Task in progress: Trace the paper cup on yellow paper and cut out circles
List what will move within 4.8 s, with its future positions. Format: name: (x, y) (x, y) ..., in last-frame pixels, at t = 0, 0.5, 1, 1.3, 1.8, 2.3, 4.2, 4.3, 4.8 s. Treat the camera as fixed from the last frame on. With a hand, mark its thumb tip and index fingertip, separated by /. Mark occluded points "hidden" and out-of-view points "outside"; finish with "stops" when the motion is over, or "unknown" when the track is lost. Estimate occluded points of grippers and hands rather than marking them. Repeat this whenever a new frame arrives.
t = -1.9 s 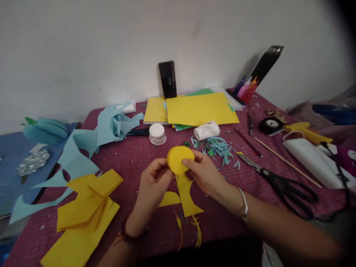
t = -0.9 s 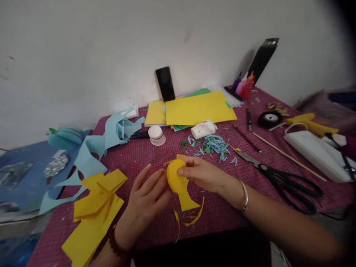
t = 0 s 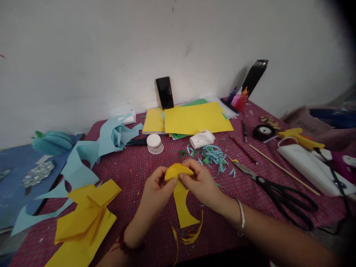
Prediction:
stack of yellow paper circles: (179, 172) (167, 176) (142, 171) (138, 172) stops
small white paper cup: (155, 144) (155, 144) (155, 144) (155, 144) (155, 144) (153, 143) (180, 141) (180, 141) (186, 137)
dented printed paper cup: (202, 139) (202, 139) (202, 139) (202, 139) (202, 139) (197, 137) (257, 100) stops
jagged yellow paper offcut: hidden hidden (176, 171) (181, 172) (176, 174) (186, 175) stops
left hand: (174, 178)/(171, 173) (164, 172)/(163, 168) (138, 167)/(134, 159) (155, 169)/(157, 170) (169, 177)/(171, 174) (156, 139)/(150, 131) unknown
right hand: (178, 176)/(183, 172) (176, 177)/(175, 173) (186, 179)/(172, 179) (184, 171)/(179, 175) (182, 167)/(177, 162) (206, 141)/(203, 140) (262, 93)/(277, 80) (267, 88)/(271, 81) (194, 142)/(190, 142)

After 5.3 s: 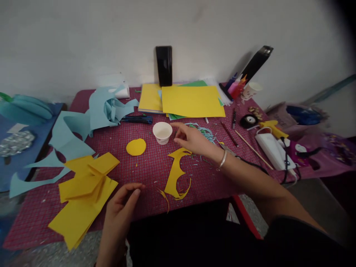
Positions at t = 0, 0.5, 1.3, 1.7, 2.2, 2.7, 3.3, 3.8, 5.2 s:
scalloped yellow paper offcut: (174, 177) (174, 177) (183, 159) (180, 154) (129, 139) (120, 95) (127, 99) stops
jagged yellow paper offcut: (180, 153) (183, 143) (215, 132) (206, 140) (195, 143) (182, 152) (189, 134) (192, 168) (199, 140)
thin yellow paper trimmings: (183, 194) (183, 194) (183, 194) (183, 194) (183, 194) (183, 194) (183, 194) (183, 194) (207, 133)
black-handled scissors: (249, 164) (249, 164) (249, 164) (249, 164) (249, 164) (249, 164) (249, 164) (249, 164) (243, 158)
left hand: (140, 190)/(140, 185) (166, 179)/(164, 170) (182, 151)/(183, 149) (174, 144)/(176, 142) (127, 132)/(122, 136) (119, 91)/(120, 85) (118, 137)/(121, 131) (163, 206)/(169, 206) (202, 140)/(208, 127)
right hand: (176, 141)/(169, 129) (186, 147)/(188, 151) (206, 136)/(203, 136) (202, 147)/(197, 148) (193, 147)/(189, 152) (184, 150)/(189, 153) (195, 137)/(196, 138) (200, 171)/(202, 173) (238, 160)/(233, 155)

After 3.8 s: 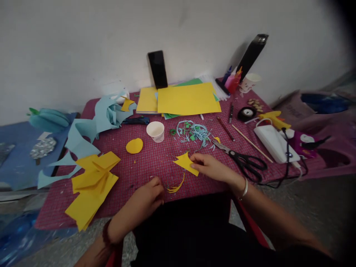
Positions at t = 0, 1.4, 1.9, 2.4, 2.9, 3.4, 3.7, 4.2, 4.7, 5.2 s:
jagged yellow paper offcut: (187, 163) (193, 137) stops
thin yellow paper trimmings: (175, 188) (199, 129) (199, 132) stops
black-handled scissors: (239, 158) (234, 151) (249, 150) (248, 157) stops
folded yellow paper rectangle: (108, 161) (108, 161) (108, 161) (108, 161) (107, 165) (130, 179) (153, 186) (155, 186) (158, 186) (154, 179)
pile of folded yellow papers: (91, 185) (91, 185) (91, 185) (91, 185) (77, 187) (91, 183) (91, 188) stops
left hand: (157, 198)/(163, 198) (193, 136)/(198, 123) (168, 209)/(175, 191) (75, 198)/(78, 184) (46, 189)/(51, 189) (86, 192)/(79, 179) (153, 199)/(146, 182) (150, 182)/(147, 183) (147, 180)/(146, 182) (147, 178)/(151, 183)
right hand: (191, 165)/(193, 167) (233, 154)/(228, 149) (245, 153)/(243, 150) (146, 171)/(139, 166) (109, 159)/(104, 159) (130, 172)/(131, 170) (151, 186)/(154, 181) (160, 175)/(159, 174) (156, 178)/(157, 175) (156, 181)/(157, 178)

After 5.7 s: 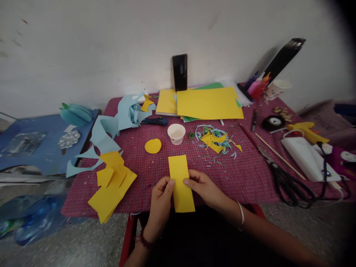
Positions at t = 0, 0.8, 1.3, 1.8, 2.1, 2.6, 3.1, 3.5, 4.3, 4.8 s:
small white paper cup: (176, 134) (176, 134) (176, 134) (176, 134) (176, 134) (176, 134) (176, 134) (176, 134) (169, 141) (167, 164)
folded yellow paper rectangle: (181, 183) (191, 169) (191, 166) (188, 177) (186, 174) (187, 172) (194, 171) (192, 168) stops
left hand: (174, 180)/(175, 187) (150, 156)/(151, 157) (191, 175)/(192, 175) (184, 172)/(188, 175) (188, 174)/(190, 173) (179, 171)/(182, 172) (183, 167)/(180, 173) (177, 157)/(175, 158) (166, 151)/(167, 149) (162, 178)/(165, 174)
right hand: (183, 181)/(182, 182) (192, 167)/(196, 170) (193, 170)/(193, 170) (193, 172)/(190, 173) (189, 175)/(190, 174) (196, 166)/(199, 167) (205, 167)/(200, 163) (200, 188)/(191, 180) (202, 197)/(193, 179) (207, 197)/(194, 184)

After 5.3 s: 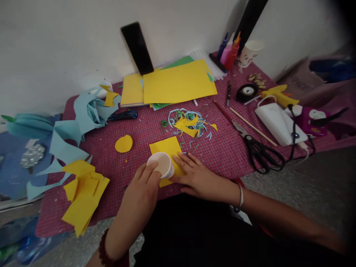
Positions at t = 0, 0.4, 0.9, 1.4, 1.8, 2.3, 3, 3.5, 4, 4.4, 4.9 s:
small white paper cup: (161, 165) (159, 168) (140, 174) (177, 162) (171, 170) (168, 172) (164, 176) stops
left hand: (153, 181)/(161, 178) (152, 182)/(160, 181) (133, 182)/(146, 172) (160, 189)/(163, 183) (165, 198)/(168, 191) (163, 198)/(167, 193) (163, 197)/(167, 193) (163, 197)/(167, 191) (163, 195)/(167, 188) (156, 194)/(155, 185) (162, 184)/(166, 179)
right hand: (182, 190)/(168, 178) (182, 189)/(170, 179) (179, 189)/(171, 169) (180, 172)/(179, 154) (174, 177)/(169, 163) (170, 181)/(164, 165) (167, 184)/(160, 169) (169, 183)/(162, 168) (169, 183)/(161, 168) (168, 183)/(159, 168) (191, 169)/(180, 163)

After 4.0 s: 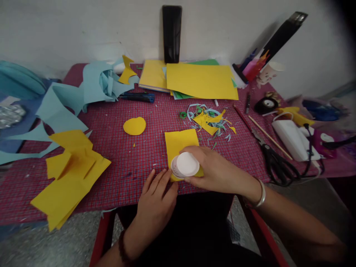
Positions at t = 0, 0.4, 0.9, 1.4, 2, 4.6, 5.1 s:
red and black pencil: (243, 119) (243, 119) (243, 119) (243, 119) (243, 119) (181, 137) (189, 133)
left hand: (172, 191)/(178, 183) (169, 187)/(173, 175) (178, 176)/(189, 169) (182, 172)/(189, 170) (182, 180)/(189, 170) unknown
right hand: (187, 176)/(181, 157) (187, 176)/(180, 157) (212, 165)/(202, 155) (213, 172)/(202, 168) (216, 170)/(208, 156) (175, 139)/(179, 144) (181, 136)/(185, 141)

